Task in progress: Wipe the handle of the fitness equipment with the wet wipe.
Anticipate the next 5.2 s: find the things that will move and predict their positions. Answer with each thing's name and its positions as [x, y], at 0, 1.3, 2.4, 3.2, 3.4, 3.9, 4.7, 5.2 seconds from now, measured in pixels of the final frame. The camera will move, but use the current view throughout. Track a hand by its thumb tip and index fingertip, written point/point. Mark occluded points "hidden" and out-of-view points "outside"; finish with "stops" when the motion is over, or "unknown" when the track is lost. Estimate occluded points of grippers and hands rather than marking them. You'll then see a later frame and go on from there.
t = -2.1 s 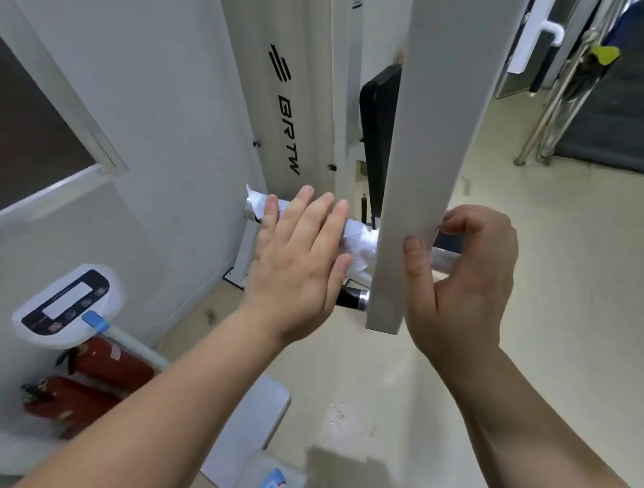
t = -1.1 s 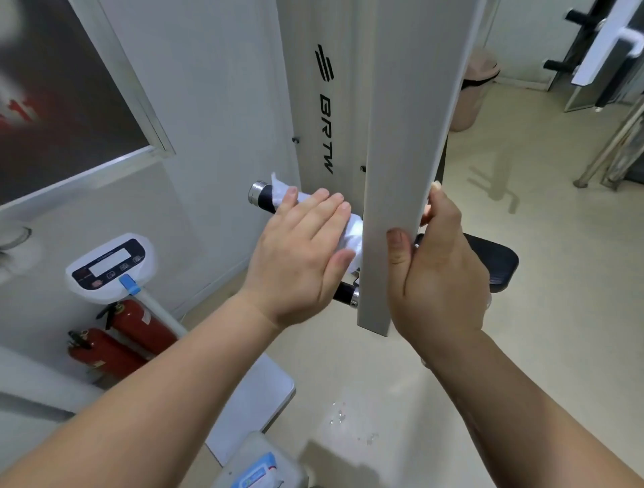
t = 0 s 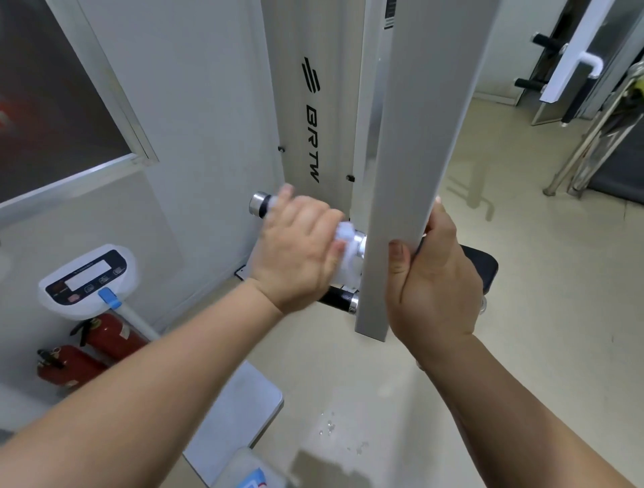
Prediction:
white wet wipe: [327, 239] [298, 214] [304, 213] [312, 217] [318, 229] [323, 213] [312, 202] [304, 216]
left hand: [336, 228]/[329, 215] [307, 227]/[300, 185] [326, 222]/[301, 178] [353, 230]/[302, 204] [372, 250]/[308, 227] [373, 227]/[316, 201] [347, 232]/[329, 182] [315, 239]/[301, 191]
right hand: [397, 237]/[427, 200] [392, 232]/[426, 192] [400, 228]/[429, 191] [395, 242]/[425, 192] [398, 247]/[428, 192] [399, 237]/[427, 188] [408, 225]/[436, 180] [402, 222]/[436, 193]

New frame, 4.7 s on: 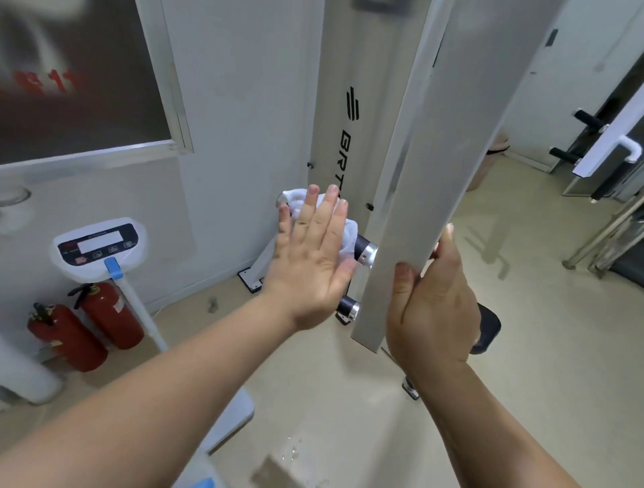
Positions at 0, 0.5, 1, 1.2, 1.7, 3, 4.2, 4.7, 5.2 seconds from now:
white wet wipe: [320, 218] [310, 230] [310, 241] [351, 270] [316, 236] [294, 324] [296, 329] [280, 317] [306, 328]
left hand: [347, 255]/[340, 204] [314, 255]/[313, 206] [286, 270]/[305, 215] [333, 310]/[348, 243] [285, 269]/[317, 214] [298, 369]/[302, 313] [280, 351]/[300, 302] [267, 344]/[284, 290] [308, 316]/[291, 312]
right hand: [406, 261]/[444, 224] [400, 257]/[441, 236] [394, 264]/[433, 249] [400, 268]/[437, 250] [394, 268]/[436, 244] [385, 290]/[432, 263] [383, 286]/[433, 255] [390, 286]/[440, 259] [391, 286]/[443, 262]

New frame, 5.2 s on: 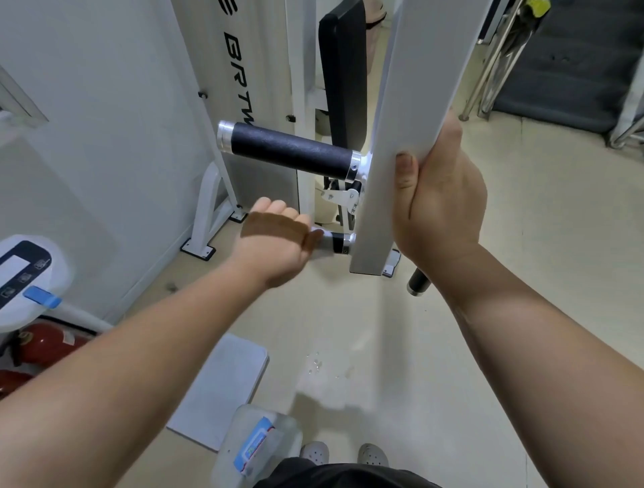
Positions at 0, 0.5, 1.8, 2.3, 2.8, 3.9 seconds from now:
white wet wipe: [316, 241] [333, 245] [282, 218] [277, 222] [322, 240] [286, 237]
left hand: [315, 229]/[293, 236] [344, 267]/[338, 217] [300, 270]/[285, 203] [280, 271]/[276, 206] [315, 274]/[317, 212] [313, 273]/[275, 223]
right hand: [409, 146]/[440, 107] [410, 139]/[440, 105] [407, 130]/[437, 99] [408, 131]/[435, 103] [411, 134]/[438, 107] [411, 144]/[434, 122]

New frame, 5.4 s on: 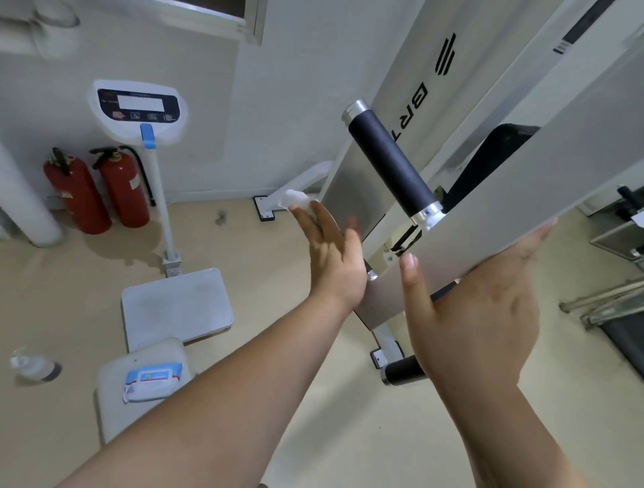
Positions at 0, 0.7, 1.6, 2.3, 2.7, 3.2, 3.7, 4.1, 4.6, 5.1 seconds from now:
white wet wipe: [299, 202] [343, 241] [336, 214] [357, 244] [355, 315] outside outside outside outside outside
left hand: [351, 216]/[315, 199] [379, 262]/[346, 237] [348, 264]/[342, 213] [339, 253]/[356, 254] [333, 316]/[352, 315] outside outside outside outside outside
right hand: [407, 256]/[538, 210] [411, 255]/[544, 223] [413, 260]/[537, 226] [416, 261]/[530, 252] [417, 313]/[487, 279] outside outside outside outside outside

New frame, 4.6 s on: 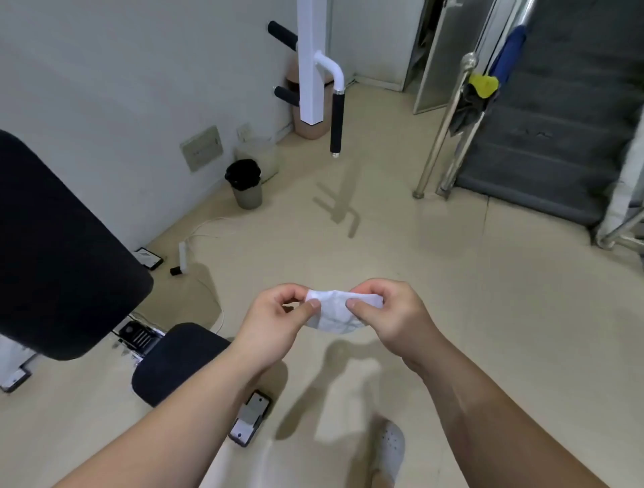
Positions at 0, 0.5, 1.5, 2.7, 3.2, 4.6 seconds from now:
white wet wipe: [339, 310] [380, 199] [354, 111] [354, 113] [357, 103] [340, 121]
left hand: [314, 299]/[317, 307] [363, 194]/[365, 197] [337, 86]/[337, 88] [338, 77]/[342, 84] [343, 76]/[345, 86] [340, 77]/[335, 95]
right hand: [351, 301]/[349, 305] [390, 190]/[388, 189] [353, 105]/[353, 102] [358, 103]/[335, 113] [361, 100]/[342, 103] [333, 125]/[347, 125]

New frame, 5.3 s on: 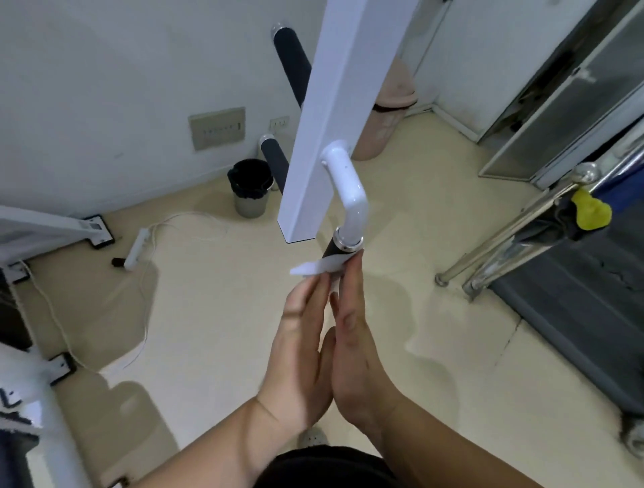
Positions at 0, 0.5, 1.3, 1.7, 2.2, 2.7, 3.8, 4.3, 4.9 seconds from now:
white wet wipe: [323, 266] [346, 253] [325, 282] [331, 275] [338, 265] [330, 267] [377, 272] [357, 241] [360, 232]
left hand: [329, 322]/[335, 270] [381, 295]/[344, 245] [374, 308]/[326, 259] [384, 296]/[332, 255] [394, 280]/[341, 237] [372, 279]/[332, 237] [369, 318]/[355, 252] [354, 285]/[355, 220] [365, 222]/[370, 190]
right hand: [344, 294]/[355, 250] [373, 208]/[360, 234] [374, 210]/[361, 235] [379, 210]/[357, 229] [381, 210]/[357, 222] [366, 229]/[348, 238] [385, 254]/[384, 270] [363, 238]/[350, 234] [392, 258]/[336, 223]

